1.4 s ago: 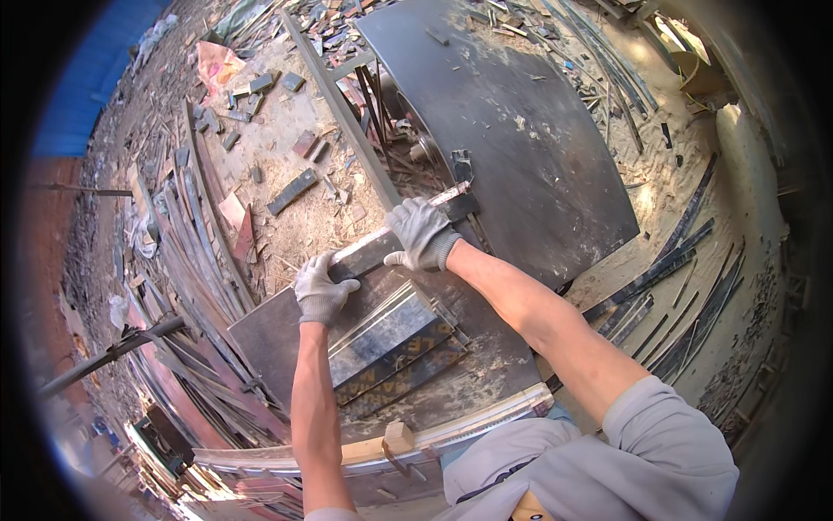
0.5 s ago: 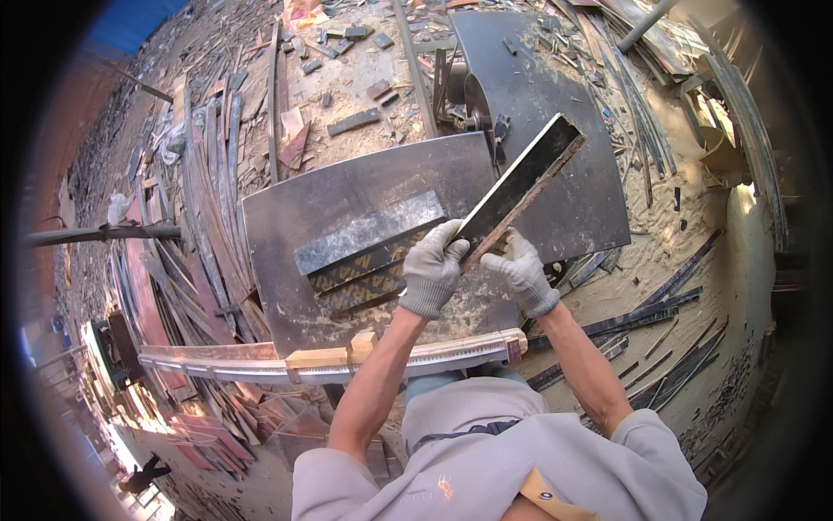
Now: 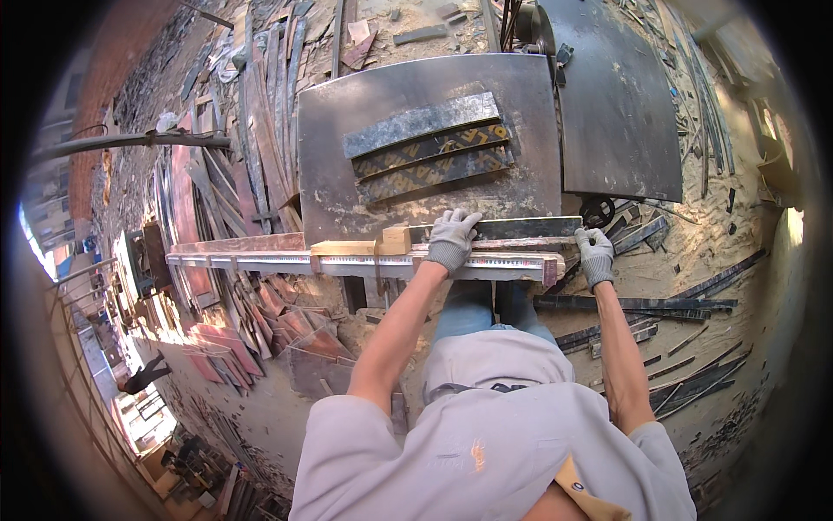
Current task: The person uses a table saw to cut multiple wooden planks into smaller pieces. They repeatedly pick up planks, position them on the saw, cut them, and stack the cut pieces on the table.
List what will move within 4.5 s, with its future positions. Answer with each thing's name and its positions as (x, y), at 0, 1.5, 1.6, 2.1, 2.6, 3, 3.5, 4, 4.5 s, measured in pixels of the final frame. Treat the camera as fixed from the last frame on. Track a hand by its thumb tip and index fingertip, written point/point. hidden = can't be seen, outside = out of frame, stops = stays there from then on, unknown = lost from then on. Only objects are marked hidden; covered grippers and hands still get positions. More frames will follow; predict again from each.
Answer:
short black plywood plank: (508, 231) (483, 66) (483, 60) (487, 139) (480, 215) (477, 222) (457, 197) (473, 185) hidden
sliding metal saw table with fence: (429, 156) (436, 9) (434, 6) (447, 70) (515, 197) stops
left hand: (480, 231)/(478, 213) (464, 110)/(470, 75) (460, 100)/(469, 73) (458, 191)/(469, 145) (453, 238)/(452, 201) (450, 247)/(449, 213) (421, 214)/(426, 182) (456, 224)/(469, 185) (624, 137)/(657, 109)
right hand: (579, 228)/(580, 238) (491, 110)/(488, 91) (489, 107)/(486, 88) (546, 172)/(568, 170) (522, 206)/(526, 203) (520, 209)/(521, 210) (505, 218)/(505, 218) (560, 302)/(560, 303) (552, 246)/(571, 258)

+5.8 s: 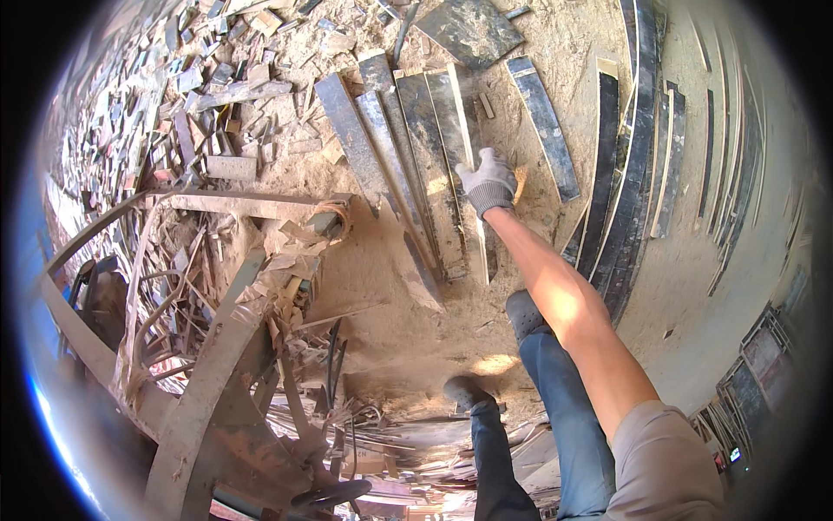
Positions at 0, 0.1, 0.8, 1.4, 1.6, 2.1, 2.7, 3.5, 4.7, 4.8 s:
bundle of dark plywood planks: (469, 150) (466, 151) (453, 167) (549, 370) (579, 425) outside outside outside outside outside
black plank with yellow lettering: hidden hidden hidden (525, 335) (555, 348) (475, 518) outside outside (514, 461) (515, 459)
right hand: (458, 168)/(490, 149) (446, 178)/(490, 138) (446, 198)/(477, 168) (543, 260)/(514, 282) (579, 269)/(539, 288) (465, 480)/(461, 472) outside outside outside/(365, 509) outside/(370, 510)

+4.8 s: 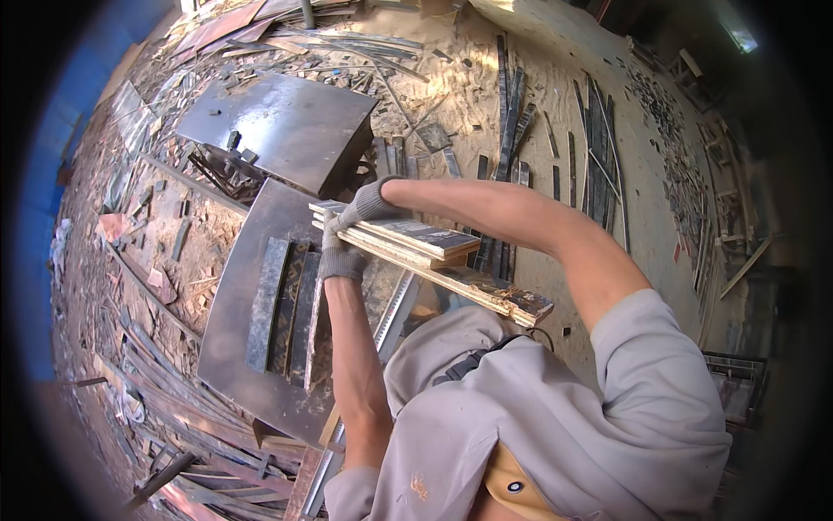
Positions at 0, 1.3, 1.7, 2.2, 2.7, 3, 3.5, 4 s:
sliding metal saw table with fence: (289, 306) (289, 306) (289, 306) (289, 306) (289, 306) (321, 341) (310, 335) (299, 333)
bundle of dark plywood planks: (397, 232) (410, 269) (403, 280) (334, 282) stops
black plank with yellow lettering: (436, 271) (275, 364) (271, 311) (341, 221) (275, 276) (285, 271) (278, 272) (266, 270)
left hand: (320, 210)/(350, 204) (254, 384)/(229, 371) (276, 305)/(241, 278) (367, 265)/(292, 248) (281, 315)/(256, 294) (283, 316)/(259, 296) (274, 320)/(251, 307) (261, 316)/(239, 303)
right hand: (327, 236)/(347, 234) (394, 258)/(410, 261) (394, 276)/(414, 278) (344, 280)/(349, 279) (298, 279)/(269, 244) (300, 274)/(281, 244) (288, 278)/(278, 246) (274, 273)/(267, 242)

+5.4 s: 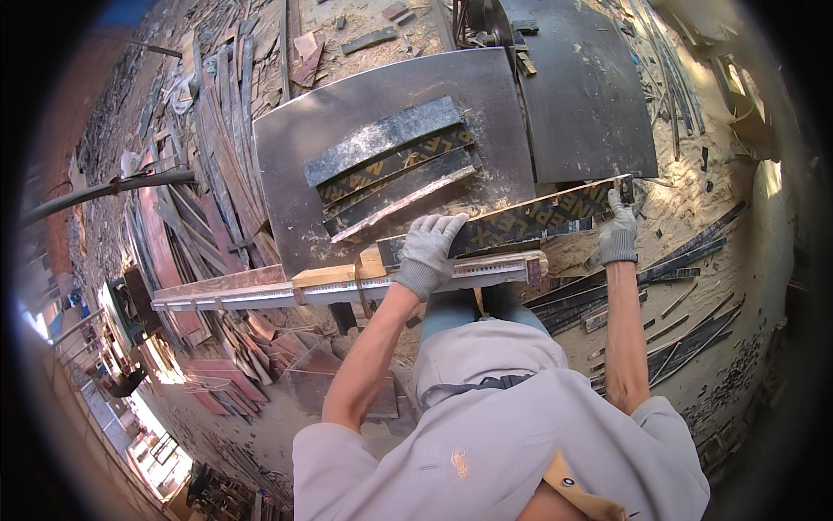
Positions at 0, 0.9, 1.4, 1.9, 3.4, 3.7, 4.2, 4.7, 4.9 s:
sliding metal saw table with fence: (397, 169) (397, 169) (397, 169) (397, 169) (371, 107) (366, 69) (364, 41) (365, 23) (365, 36)
bundle of dark plywood planks: (501, 247) (501, 247) (468, 271) (467, 271) (469, 155) (451, 102) (440, 62) (432, 53) (434, 55)
black plank with yellow lettering: (508, 225) (482, 218) (484, 241) (484, 246) (457, 168) (446, 122) (435, 90) (430, 70) (428, 78)
left hand: (447, 253)/(456, 212) (455, 248)/(444, 213) (469, 247)/(454, 229) (438, 252)/(436, 238) (438, 170)/(426, 160) (428, 126)/(417, 117) (419, 91)/(408, 85) (412, 68)/(402, 65) (417, 79)/(406, 74)
right hand: (602, 189)/(602, 184) (564, 197)/(551, 173) (565, 233)/(556, 215) (570, 247)/(564, 209) (459, 198)/(451, 173) (445, 151)/(440, 129) (433, 113)/(430, 95) (461, 97)/(457, 64) (536, 86)/(536, 53)

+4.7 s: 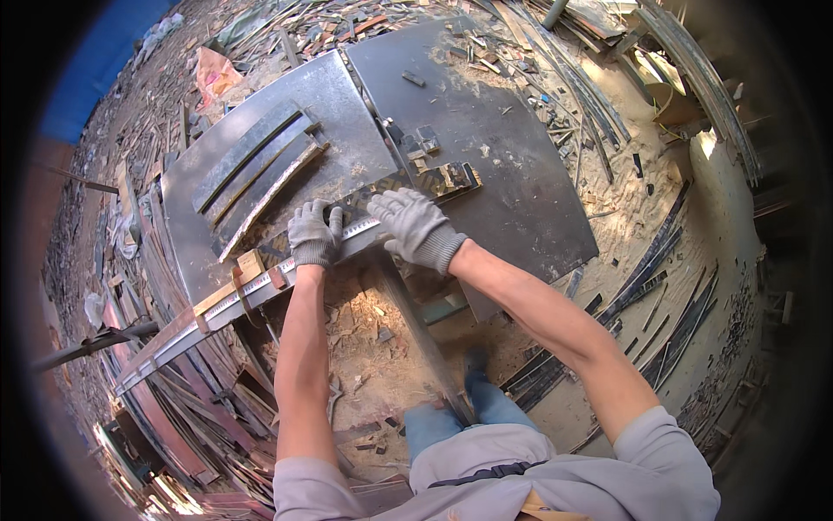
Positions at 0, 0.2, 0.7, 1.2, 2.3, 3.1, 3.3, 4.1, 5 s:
sliding metal saw table with fence: (280, 169) (283, 182) (310, 256) (339, 295) (333, 301) (331, 303) (328, 302) (338, 280) (360, 381)
bundle of dark plywood planks: (351, 221) (356, 229) (390, 316) (416, 360) (413, 372) (410, 373) (409, 372) (414, 348) (424, 409)
black plank with yellow lettering: (358, 208) (358, 219) (390, 307) (415, 352) (412, 363) (409, 365) (408, 363) (413, 340) (421, 403)
small dark plywood offcuts: (452, 180) (449, 185) (486, 204) (466, 183) (450, 231) (436, 217) (434, 215) (460, 166) hidden
left hand: (339, 212)/(328, 209) (347, 223)/(335, 219) (391, 313)/(376, 304) (421, 359)/(408, 347) (413, 368)/(400, 355) (410, 369)/(397, 357) (410, 369)/(396, 356) (411, 347)/(397, 334) (425, 415)/(411, 405)
right hand: (396, 236)/(382, 199) (470, 193)/(462, 155) (505, 193)/(508, 201) (490, 197)/(486, 174) (471, 237)/(455, 209) (460, 222)/(441, 194) (460, 219)/(441, 192) (467, 174)/(467, 162) (617, 357)/(613, 349)

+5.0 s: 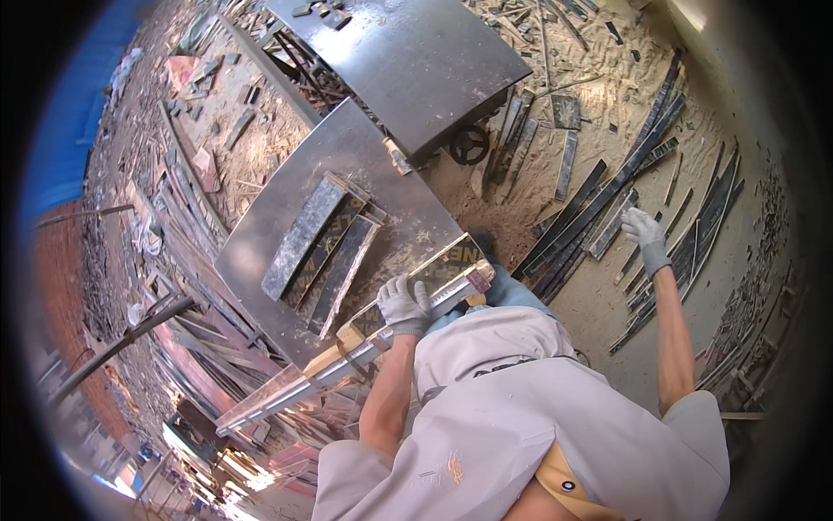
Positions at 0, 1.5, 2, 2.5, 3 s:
short black plywood plank: (345, 274) (373, 257) (330, 218) (330, 218) hidden
sliding metal saw table with fence: (341, 241) (361, 214) (361, 214) (361, 214) hidden
bundle of dark plywood planks: (423, 283) (352, 184) (287, 183) hidden hidden
black plank with yellow lettering: (419, 275) (348, 174) (287, 174) hidden hidden
bunch of dusty plywood strips: (504, 143) (504, 143) (504, 143) (504, 143) (501, 120)
left hand: (421, 285)/(407, 276) (330, 196)/(324, 187) (284, 178)/(266, 160) (501, 187)/(485, 168) (500, 142)/(472, 117)
right hand: (632, 218)/(628, 213) (382, 253)/(388, 261) (373, 230)/(374, 239) (504, 210)/(505, 211) (500, 167)/(517, 175)

